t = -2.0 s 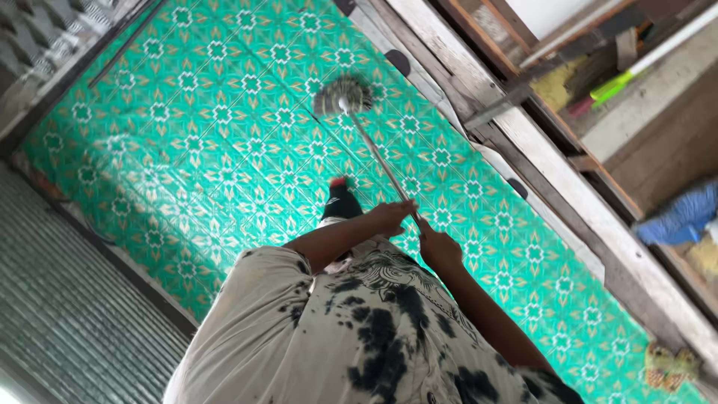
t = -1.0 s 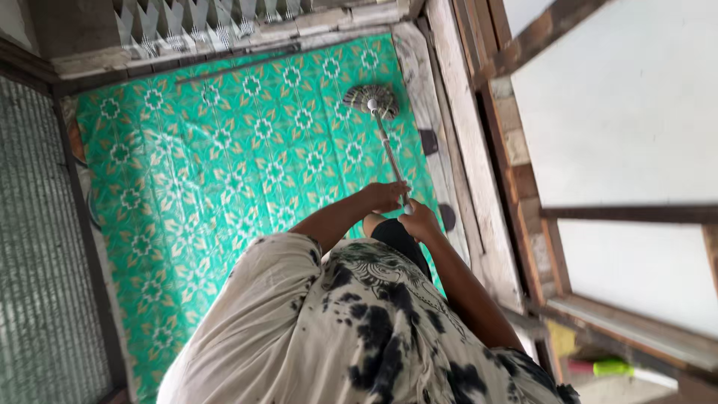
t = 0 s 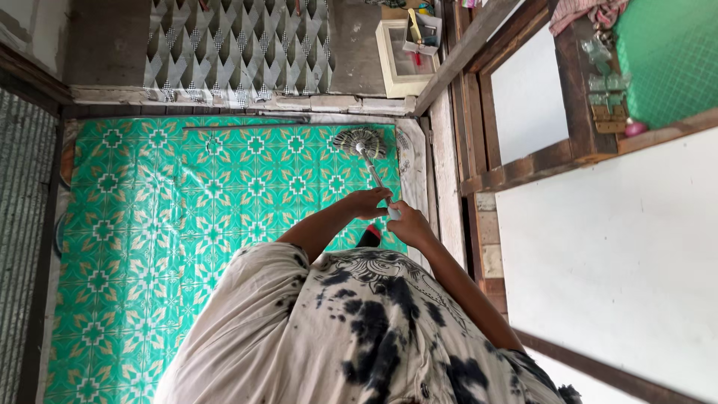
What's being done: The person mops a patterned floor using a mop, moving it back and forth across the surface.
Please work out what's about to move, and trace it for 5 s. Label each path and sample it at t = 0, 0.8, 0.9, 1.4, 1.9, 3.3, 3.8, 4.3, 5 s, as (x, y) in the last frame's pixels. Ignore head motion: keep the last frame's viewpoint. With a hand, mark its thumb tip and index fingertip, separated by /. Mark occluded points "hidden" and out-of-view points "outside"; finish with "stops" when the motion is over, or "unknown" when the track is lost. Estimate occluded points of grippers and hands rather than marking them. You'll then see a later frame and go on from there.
string mop with metal handle: (370, 167) (307, 278) (302, 299) outside (284, 394) (256, 197) (255, 312) outside (251, 359)
left hand: (387, 215)/(390, 194) (343, 314)/(342, 290) (340, 333)/(338, 309) outside outside (246, 304)/(240, 275) (281, 381)/(289, 349) outside outside/(289, 387)
right hand: (390, 225)/(393, 206) (341, 341)/(342, 318) (336, 364)/(338, 339) outside outside (290, 254)/(291, 237) (299, 403)/(300, 374) outside outside

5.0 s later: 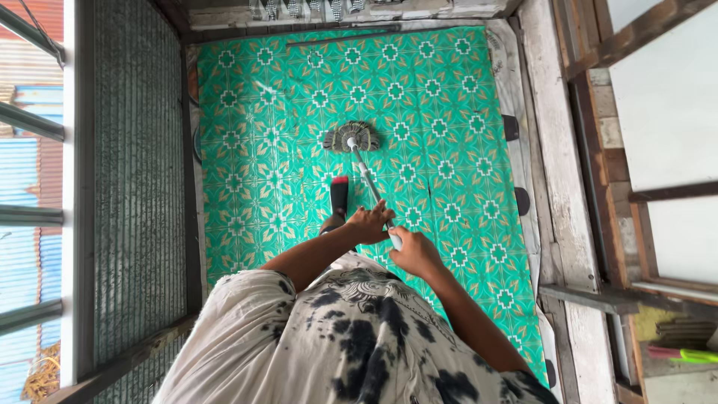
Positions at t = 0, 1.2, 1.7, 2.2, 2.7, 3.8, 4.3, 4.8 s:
string mop with metal handle: (363, 168) outside (339, 13) (350, 88) (357, 133) (329, 6) outside outside
left hand: (392, 236)/(391, 213) (362, 60)/(364, 45) (367, 82)/(368, 66) (384, 162)/(382, 143) (392, 214)/(390, 192) (354, 72)/(354, 57) (347, 26)/(347, 16) (344, 52)/(347, 35)
right hand: (392, 252)/(390, 229) (361, 42)/(361, 32) (366, 73)/(366, 60) (387, 165)/(384, 144) (395, 225)/(393, 201) (351, 53)/(350, 44) (344, 4)/outside (338, 6)/(335, 3)

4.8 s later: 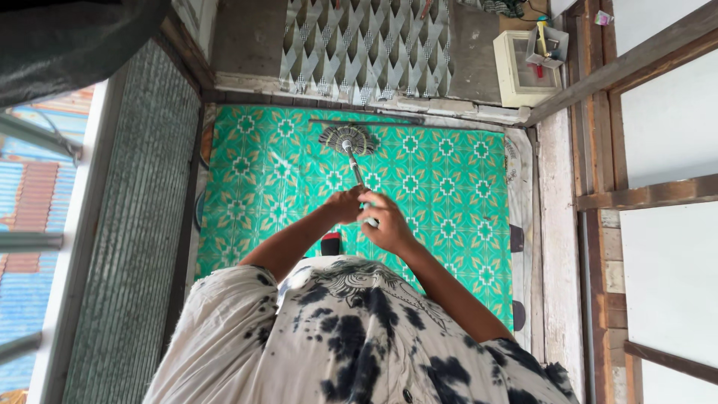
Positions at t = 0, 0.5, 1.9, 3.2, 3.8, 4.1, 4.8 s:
string mop with metal handle: (353, 164) (355, 276) (363, 167) (351, 221) (339, 340) (338, 342) (346, 234)
left hand: (363, 214)/(370, 194) (374, 339)/(378, 322) (385, 217)/(386, 206) (373, 268)/(377, 249) (363, 385)/(367, 361) (358, 392)/(364, 365) (367, 292)/(370, 269)
right hand: (364, 222)/(362, 218) (369, 386)/(377, 392) (383, 230)/(385, 231) (365, 285)/(372, 288) outside outside (353, 334)/(367, 338)

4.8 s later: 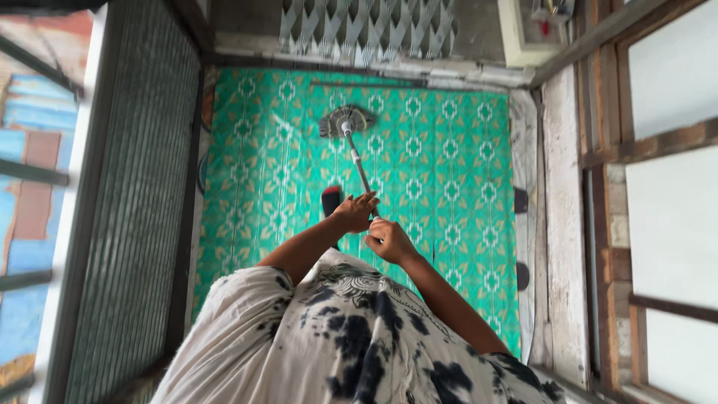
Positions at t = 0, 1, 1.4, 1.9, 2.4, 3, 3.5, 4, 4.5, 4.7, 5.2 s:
string mop with metal handle: (355, 155) (368, 62) (375, 115) (390, 173) (408, 284) outside outside outside (413, 304) (408, 260) (409, 183)
left hand: (375, 220)/(377, 199) (386, 104)/(389, 88) (408, 164)/(405, 146) (416, 213)/(417, 197) (428, 326)/(429, 305) outside outside outside (430, 356)/(432, 333) (423, 319)/(427, 296) (422, 246)/(426, 227)
right hand: (365, 238)/(378, 242) (383, 83)/(387, 87) (412, 155)/(418, 158) (420, 214)/(429, 219) (425, 372)/(437, 372) outside outside outside (434, 398)/(441, 403) (423, 353)/(433, 357) (422, 261)/(431, 264)

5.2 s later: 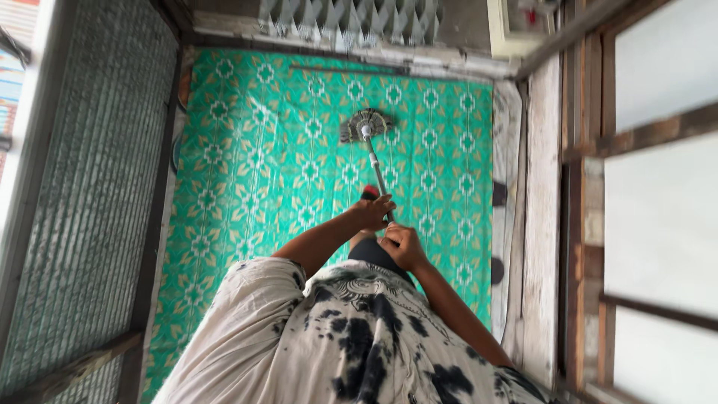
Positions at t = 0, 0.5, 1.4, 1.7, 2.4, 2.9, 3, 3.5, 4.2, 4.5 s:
string mop with metal handle: (374, 158) (366, 65) (361, 180) (357, 252) outside outside outside (378, 324) (391, 201) (391, 146)
left hand: (387, 226)/(393, 206) (383, 129)/(384, 113) (384, 229)/(386, 213) (378, 294)/(384, 271) outside outside outside (402, 374)/(406, 353) (367, 280)/(372, 266) (357, 232)/(360, 219)
right hand: (379, 240)/(389, 243) (373, 128)/(387, 133) (375, 241)/(382, 248) (364, 320)/(372, 321) outside outside outside outside (416, 270)/(412, 248) (418, 207)/(414, 191)

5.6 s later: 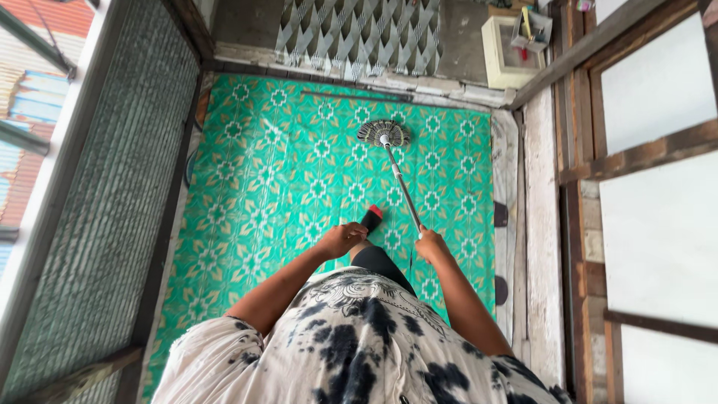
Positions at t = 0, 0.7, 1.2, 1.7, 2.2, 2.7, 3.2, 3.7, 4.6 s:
string mop with metal handle: (396, 169) (380, 340) outside outside (376, 322) (377, 221) (391, 121) (397, 75) (373, 202)
left hand: (361, 238)/(365, 232) outside/(382, 398) outside outside (391, 402)/(402, 376) (392, 276)/(396, 262) (403, 172)/(406, 160) (414, 115)/(415, 105) (398, 230)/(397, 216)
right hand: (417, 241)/(423, 223) outside outside outside outside/(403, 396) (389, 301)/(396, 276) (412, 168)/(406, 157) (427, 85)/(430, 97) (401, 231)/(406, 245)

